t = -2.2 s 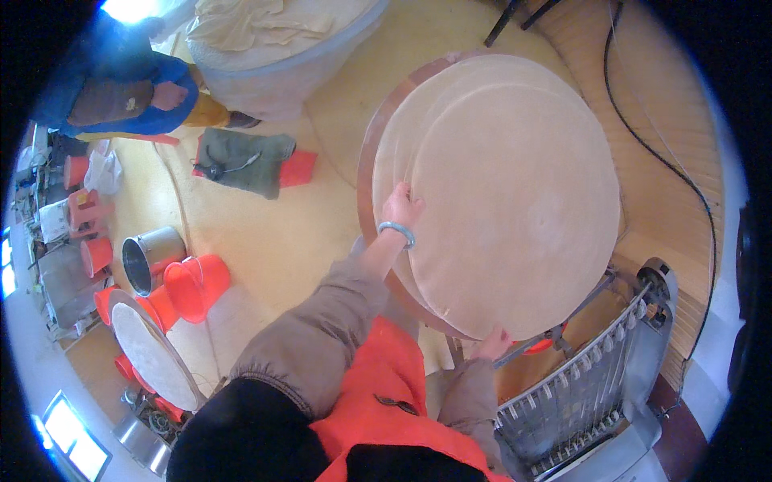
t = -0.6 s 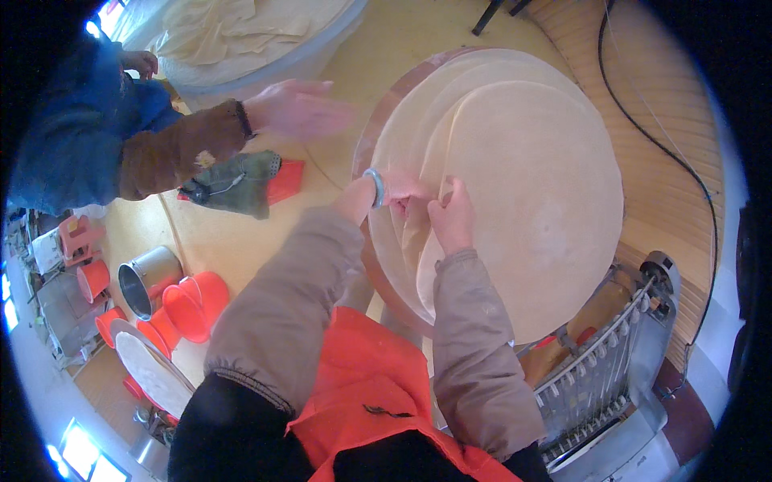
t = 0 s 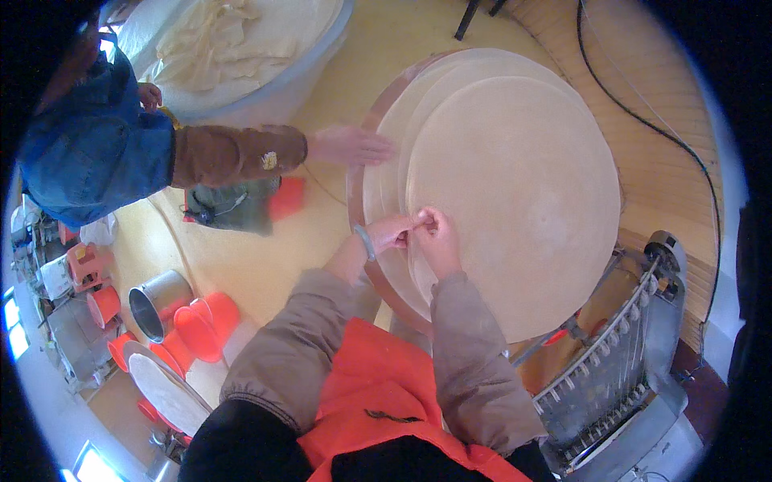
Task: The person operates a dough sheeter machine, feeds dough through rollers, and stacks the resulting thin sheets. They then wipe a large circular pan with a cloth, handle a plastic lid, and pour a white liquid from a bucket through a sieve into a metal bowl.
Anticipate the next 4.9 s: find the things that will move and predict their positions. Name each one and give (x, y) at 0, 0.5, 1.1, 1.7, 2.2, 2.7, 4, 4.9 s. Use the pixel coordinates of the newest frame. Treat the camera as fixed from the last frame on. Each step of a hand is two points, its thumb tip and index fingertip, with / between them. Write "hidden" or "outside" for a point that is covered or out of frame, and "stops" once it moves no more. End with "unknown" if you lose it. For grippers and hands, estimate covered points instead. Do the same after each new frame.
bunch of large round thin dough sheets: (511, 207) (517, 213) (527, 219) (518, 218) (524, 223) (530, 226) (522, 221) (541, 223)
left hand: (422, 214)/(427, 225) (430, 253)/(428, 247) (454, 254)/(443, 225) (441, 247)/(433, 223) (470, 251)/(460, 224) (485, 254)/(478, 220) (434, 247)/(425, 217) (419, 197)/(432, 187)
right hand: (419, 224)/(425, 211) (433, 283)/(443, 271) (405, 279)/(418, 257) (386, 271)/(411, 258) (407, 276)/(427, 263) (423, 275)/(444, 264) (515, 344)/(511, 329) (546, 345)/(553, 338)

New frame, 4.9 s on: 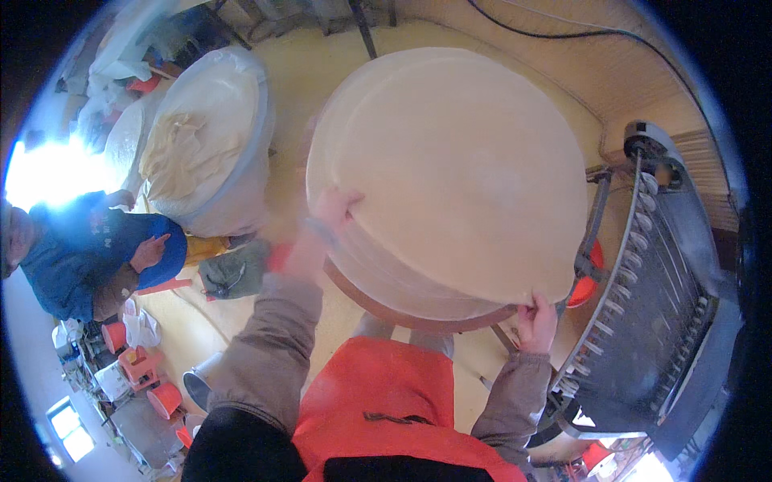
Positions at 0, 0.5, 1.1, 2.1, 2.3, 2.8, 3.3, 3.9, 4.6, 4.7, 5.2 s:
bunch of large round thin dough sheets: (461, 181) (514, 138) (618, 106) (608, 59) (573, 92) (445, 172) (443, 175) (446, 174) (447, 172) (447, 166) (455, 157)
left hand: (349, 212)/(358, 200) (430, 55)/(425, 59) outside outside outside (354, 208)/(338, 195) (349, 202)/(332, 196) (347, 195)/(337, 195) (407, 253)/(409, 256) (415, 243)/(418, 246) (427, 242)/(428, 241)
right hand: (533, 294)/(539, 284) (611, 223)/(605, 218) (695, 251)/(698, 230) (717, 171)/(711, 160) (703, 275)/(703, 248) (493, 284)/(502, 273) (479, 292)/(479, 288) (479, 292)/(479, 289) (496, 289)/(483, 296) (508, 285)/(492, 292) (493, 286)/(458, 265)

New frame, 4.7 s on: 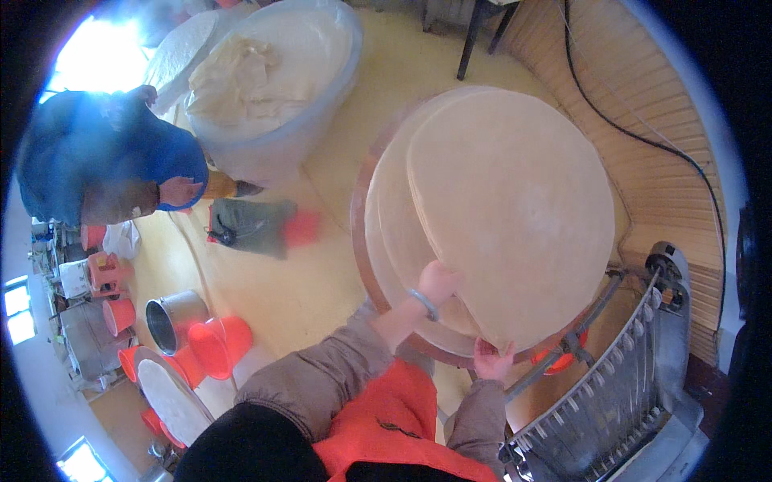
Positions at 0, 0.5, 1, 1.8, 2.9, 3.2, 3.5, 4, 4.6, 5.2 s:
bunch of large round thin dough sheets: (511, 217) (525, 215) (513, 215) (538, 219) (576, 268) (517, 228) (607, 213) (724, 322) (498, 234) (484, 219)
left hand: (462, 277)/(461, 279) (472, 279)/(472, 279) (440, 283)/(449, 274) (457, 219)/(451, 218) (427, 228)/(436, 205) (441, 211)/(437, 212) (597, 80)/(592, 87) unknown
right hand: (514, 340)/(497, 340) (506, 338)/(482, 308) (546, 342)/(540, 327) (566, 327)/(571, 321) (610, 377)/(623, 358) (554, 338)/(559, 334) (671, 300)/(668, 298) unknown

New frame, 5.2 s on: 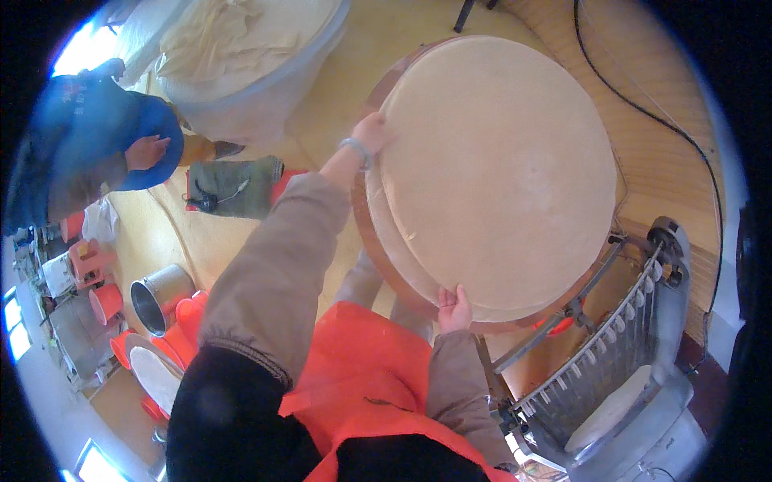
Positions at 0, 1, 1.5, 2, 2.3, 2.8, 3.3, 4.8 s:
bunch of large round thin dough sheets: (497, 176) (496, 175) (500, 178) (533, 178) (576, 168) (587, 192) (720, 274) (475, 183)
left hand: (393, 136)/(386, 124) (405, 220)/(396, 221) (417, 208)/(413, 200) (397, 161)/(406, 159) (383, 114)/(401, 112) (400, 127)/(398, 123) (559, 20)/(557, 21) (388, 131)/(387, 104)
right hand: (462, 286)/(460, 284) (468, 288)/(464, 286) (469, 291)/(459, 288) (520, 286)/(514, 281) (557, 286)/(557, 278) (522, 293)/(523, 286) (633, 266)/(632, 259) (457, 301)/(460, 295)

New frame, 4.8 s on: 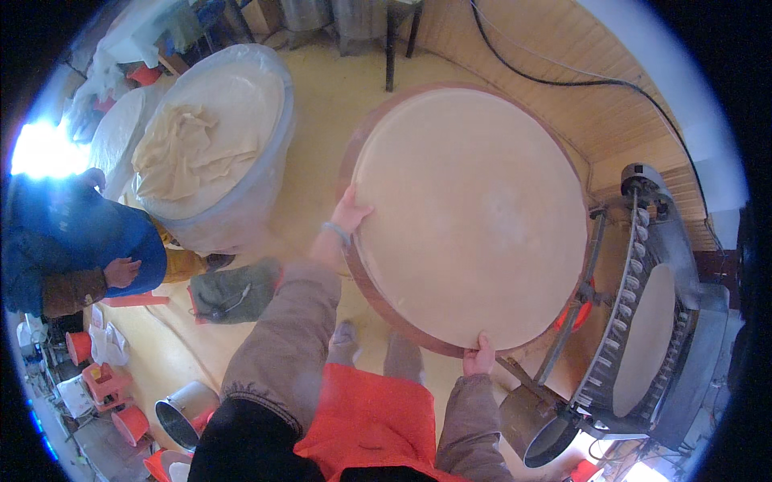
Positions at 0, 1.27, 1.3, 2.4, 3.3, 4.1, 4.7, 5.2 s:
bunch of large round thin dough sheets: (470, 217) (517, 221) stops
left hand: (372, 204)/(363, 180) (319, 475)/(318, 472) (322, 481)/(322, 480) outside (190, 449)/(190, 447) (150, 437)/(151, 436) (147, 425)/(149, 423) outside
right hand: (485, 334)/(485, 328) (377, 386)/(376, 382) (375, 391)/(374, 387) (186, 406)/(188, 401) unknown

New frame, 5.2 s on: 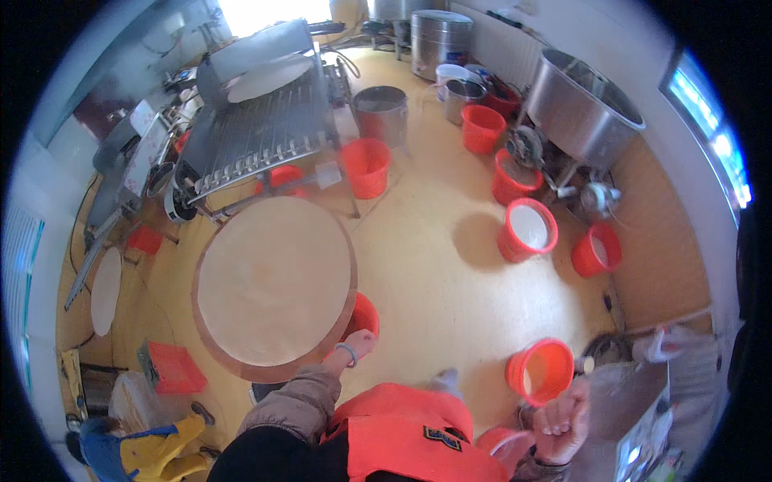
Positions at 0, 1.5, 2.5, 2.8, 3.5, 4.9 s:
left hand: (373, 341)/(372, 340) (410, 140)/(410, 142) (400, 69)/(400, 72) (391, 78)/(391, 79) (368, 54)/(367, 57) (322, 20)/(321, 22)
right hand: (587, 405)/(579, 396) (503, 88)/(501, 89) (463, 42)/(461, 43) (438, 28)/(437, 29) (392, 14)/(391, 15) (294, 22)/(289, 22)

